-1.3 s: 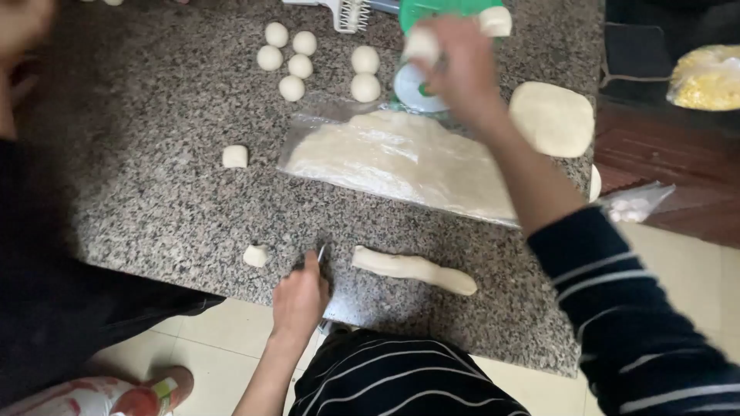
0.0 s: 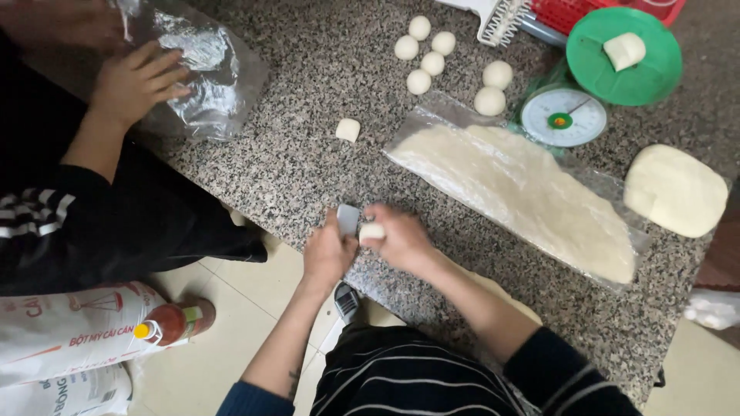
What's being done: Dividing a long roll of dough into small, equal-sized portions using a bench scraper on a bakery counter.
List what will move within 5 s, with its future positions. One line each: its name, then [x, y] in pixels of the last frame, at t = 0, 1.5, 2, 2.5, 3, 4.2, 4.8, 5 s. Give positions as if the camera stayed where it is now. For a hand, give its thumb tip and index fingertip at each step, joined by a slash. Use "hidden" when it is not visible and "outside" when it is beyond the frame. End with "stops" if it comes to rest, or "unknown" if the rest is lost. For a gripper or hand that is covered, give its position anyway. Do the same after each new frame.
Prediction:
bench scraper: [348, 220] [422, 249] [392, 220] [417, 237] [382, 255] [335, 208] [338, 203] [350, 222]
dough roll: [497, 292] [471, 270] [449, 255] [457, 261] stops
cut dough piece: [371, 233] [324, 153] stops
cut dough piece: [624, 51] [624, 51] [624, 51] [624, 51] [624, 51] hidden [364, 231] [378, 190]
cut dough piece: hidden hidden hidden [398, 230] [405, 224] [674, 75] stops
left hand: [354, 242]/[337, 217] [418, 255]/[415, 242] [389, 246]/[387, 223] [407, 263]/[408, 241] [371, 277]/[373, 257] [348, 228]/[329, 211] [353, 222]/[335, 206] [358, 244]/[347, 228]
right hand: [364, 248]/[365, 215] [445, 275]/[461, 249] [408, 256]/[418, 231] [415, 257]/[415, 244] [397, 243]/[412, 215] [451, 142]/[451, 142] [363, 247]/[351, 222] [373, 199]/[373, 169]

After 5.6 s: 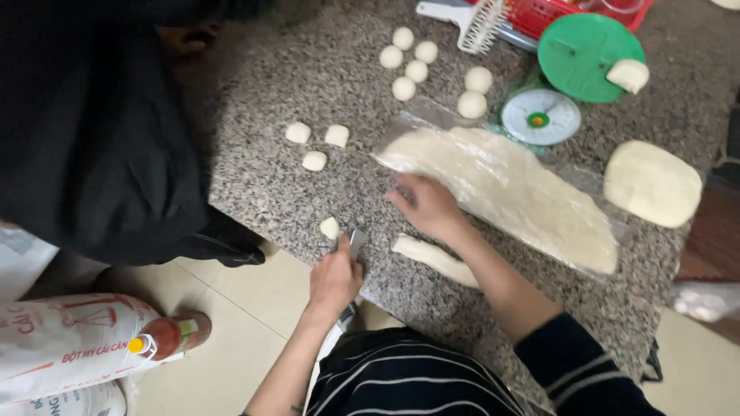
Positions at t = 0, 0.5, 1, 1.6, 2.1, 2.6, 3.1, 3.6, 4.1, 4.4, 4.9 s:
bench scraper: [356, 243] [401, 224] [437, 231] [388, 239] [370, 241] [334, 218] [330, 212] [346, 237] [349, 237] [360, 233] [389, 222]
dough roll: [437, 260] [442, 253] [464, 261] [463, 262] [462, 263] [462, 263] [462, 263] [462, 263] [440, 259] [422, 242] [419, 242]
cut dough piece: [628, 75] [628, 75] [628, 75] [628, 75] [628, 75] [442, 181] [350, 234] [323, 151] [293, 191] stops
cut dough piece: hidden hidden [409, 233] [410, 228] [606, 71] [594, 54] stops
left hand: [358, 265]/[345, 242] [399, 256]/[396, 233] [433, 254]/[432, 238] [377, 265]/[376, 246] [363, 261]/[357, 237] [337, 243]/[329, 228] [340, 229]/[323, 212] [351, 260]/[339, 238] [354, 259]/[343, 241] [362, 258]/[354, 239] [386, 248]/[384, 227]
right hand: [391, 193]/[396, 179] [422, 263]/[425, 243] [426, 261]/[427, 247] [401, 242]/[404, 226] [584, 73]/[613, 59] [445, 167]/[449, 149] [346, 249]/[337, 217] [319, 154]/[321, 129] [423, 273]/[440, 245] [403, 247]/[416, 241] [407, 249]/[412, 235]

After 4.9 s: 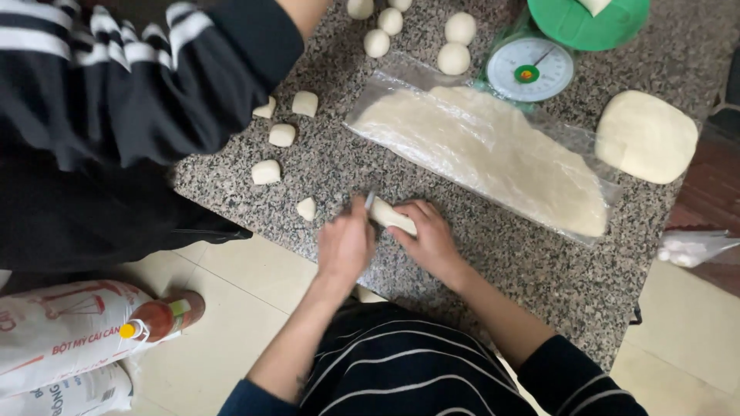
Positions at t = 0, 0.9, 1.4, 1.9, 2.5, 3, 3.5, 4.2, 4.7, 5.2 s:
bench scraper: [369, 202] [357, 242] [353, 228] [310, 214] [318, 206] [311, 207] [313, 224] [351, 204] [388, 213] [399, 192]
dough roll: [401, 222] [419, 231] [419, 231] [419, 231] [419, 231] [419, 231] [402, 225] [381, 217] [396, 221] [395, 223]
cut dough piece: [594, 6] [594, 6] [594, 6] [535, 14] [337, 224] [339, 225] [242, 150] stops
cut dough piece: hidden [378, 211] [604, 40] [621, 14] stops
left hand: [367, 231]/[364, 207] [344, 271]/[345, 244] [344, 252]/[340, 224] [293, 231]/[306, 214] [308, 230]/[308, 221] [318, 226]/[301, 203] [320, 244]/[307, 222] [346, 227]/[344, 207] [383, 248]/[382, 224] [395, 221]/[394, 201]
right hand: [391, 229]/[395, 213] [370, 230]/[372, 195] [586, 44]/outside [514, 19]/[559, 0] [333, 237]/[332, 220] [326, 249]/[321, 211] [236, 145]/[248, 99] [368, 236]/[377, 200] [390, 231]/[391, 219] [391, 234]/[391, 217]

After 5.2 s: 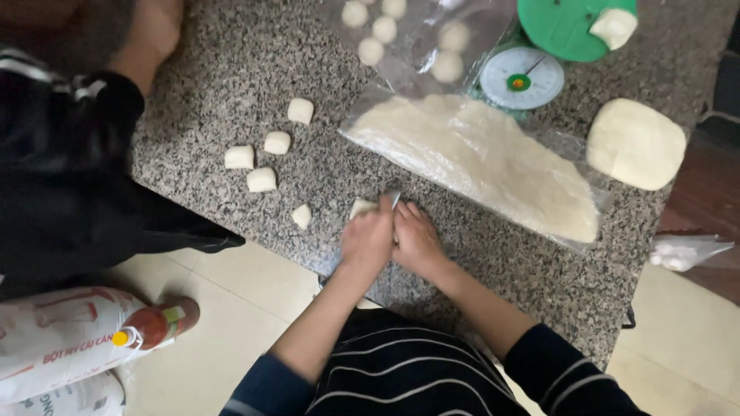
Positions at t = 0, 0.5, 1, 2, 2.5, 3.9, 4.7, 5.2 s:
bench scraper: [395, 200] [349, 216] [335, 223] [296, 201] [317, 227] [417, 206] [359, 230] [354, 231]
cut dough piece: [614, 28] [614, 28] [614, 28] [316, 228] [292, 65] [272, 117] stops
cut dough piece: [363, 209] [380, 197] [595, 25] [573, 11] [573, 11] [573, 11] [573, 11] outside
cut dough piece: hidden hidden hidden hidden hidden [385, 218] [583, 46] [618, 27]
left hand: [391, 229]/[391, 208] [338, 246]/[337, 227] [330, 245]/[321, 219] [307, 218]/[288, 198] [310, 259]/[309, 228] [419, 231]/[416, 216] [351, 253]/[353, 238] [346, 256]/[343, 227]
right hand: [387, 242]/[388, 224] [367, 209]/[370, 188] [568, 22]/[597, 13] [314, 242]/[305, 207] [286, 62]/[284, 35] [396, 245]/[399, 229] [574, 49]/[609, 9] outside

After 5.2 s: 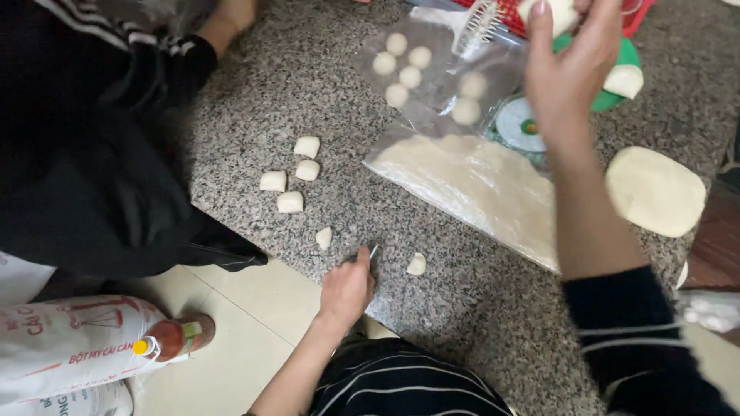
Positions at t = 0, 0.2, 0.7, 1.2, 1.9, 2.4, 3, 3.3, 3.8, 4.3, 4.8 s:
bench scraper: [372, 253] [374, 252] [335, 268] [270, 282] [324, 255] [334, 270] [341, 246] [366, 225] [360, 251] [303, 296] [349, 174]
dough roll: [416, 265] [416, 265] [411, 268] [319, 238] [572, 57] [580, 46] stops
cut dough piece: [552, 14] [388, 56] [337, 125] stops
cut dough piece: [624, 80] [624, 80] [624, 80] [624, 80] [611, 74] [602, 70] [375, 240] [378, 240] [383, 116] [300, 133] [300, 133]
small dough scrap: [324, 238] [324, 238] [324, 238] [411, 176] [585, 53] [592, 37] stops
left hand: [364, 277]/[362, 249] [360, 274]/[366, 252] [335, 285]/[326, 265] [274, 287]/[269, 278] [330, 260]/[320, 246] [341, 274]/[325, 260] [345, 262]/[334, 254] [376, 246]/[365, 237] [362, 282]/[358, 265] [310, 303]/[297, 290] [357, 177]/[348, 168]
right hand: [545, 6]/[573, 11] [378, 71]/[396, 38] [400, 275]/[402, 270] [310, 245]/[311, 236] [573, 64]/[588, 42] [590, 75]/[613, 52] [367, 244]/[372, 232] [370, 243]/[371, 235] [379, 115]/[392, 92] [359, 241]/[363, 224] [378, 241]/[369, 218]

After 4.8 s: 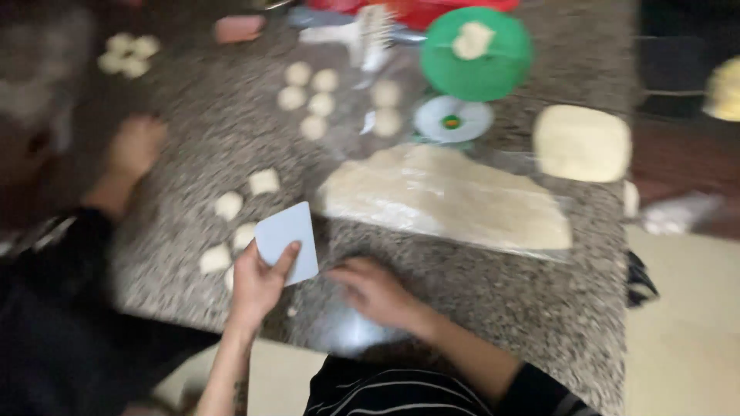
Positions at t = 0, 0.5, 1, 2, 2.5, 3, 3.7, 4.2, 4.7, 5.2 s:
bench scraper: [287, 243] [403, 183] [459, 194] [593, 220] [582, 226] [574, 232] hidden hidden [524, 209] hidden
clear plastic sheet: [445, 198] [459, 190] [448, 139] [429, 145] stops
long dough strip: hidden hidden hidden [558, 235] [559, 239] [556, 245] [507, 238] [500, 238] [476, 240] [457, 233]
left hand: [296, 244]/[284, 236] [404, 188]/[407, 175] [420, 116]/[421, 110] [564, 222]/[597, 216] [560, 226]/[583, 217] [554, 233]/[567, 228] [510, 211]/[530, 209] [484, 230]/[500, 230] [509, 211]/[522, 200] [427, 211]/[456, 208]
right hand: [341, 294]/[326, 273] [527, 203]/[528, 196] [556, 121]/[556, 123] [536, 233]/[579, 228] [545, 232]/[570, 234] [543, 236]/[566, 236] [494, 237]/[529, 239] [491, 229]/[514, 239] [475, 246]/[514, 239] [429, 221]/[462, 226]

